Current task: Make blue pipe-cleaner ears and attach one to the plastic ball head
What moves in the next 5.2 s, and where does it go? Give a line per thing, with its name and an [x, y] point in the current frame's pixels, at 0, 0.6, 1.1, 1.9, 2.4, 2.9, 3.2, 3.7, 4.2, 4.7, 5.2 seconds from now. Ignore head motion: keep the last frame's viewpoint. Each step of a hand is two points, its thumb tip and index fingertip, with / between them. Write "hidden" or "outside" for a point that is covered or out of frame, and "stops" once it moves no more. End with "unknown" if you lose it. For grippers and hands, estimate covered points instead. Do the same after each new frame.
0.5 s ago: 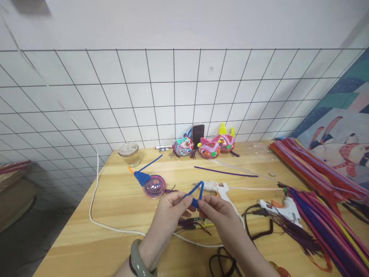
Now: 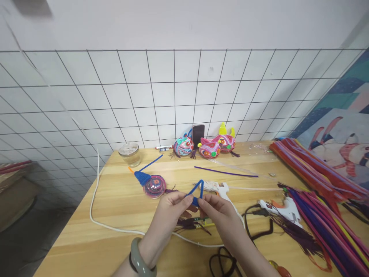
blue pipe-cleaner triangle ear: [197, 194] [196, 193] [197, 194] [202, 206] [199, 205] [196, 202] [196, 201] [201, 196] [201, 196] [201, 201] [193, 194]
left hand: [193, 195]/[196, 201] [191, 193]/[192, 201] [194, 196]/[194, 201] [199, 203]/[197, 209] [199, 199]/[197, 205] [203, 206]/[197, 207] [201, 203]/[198, 202] [193, 208]/[206, 203] [196, 211]/[205, 205] [199, 201]/[197, 198] [190, 193]/[189, 195]
right hand: [198, 198]/[200, 211] [196, 199]/[199, 210] [196, 200]/[201, 211] [204, 194]/[206, 208] [205, 193]/[203, 199] [204, 191]/[206, 203] [204, 191]/[200, 195] [209, 188]/[209, 198] [208, 189]/[206, 200] [202, 198]/[199, 200] [220, 189]/[217, 196]

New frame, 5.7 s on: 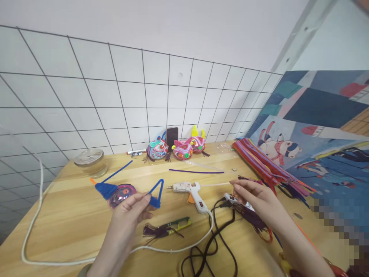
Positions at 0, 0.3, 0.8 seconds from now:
left hand: [153, 197]/[151, 196] [157, 199]/[155, 199] [161, 200]/[157, 200]
right hand: [234, 187]/[230, 185] [257, 184]/[253, 184] [259, 191]/[259, 196]

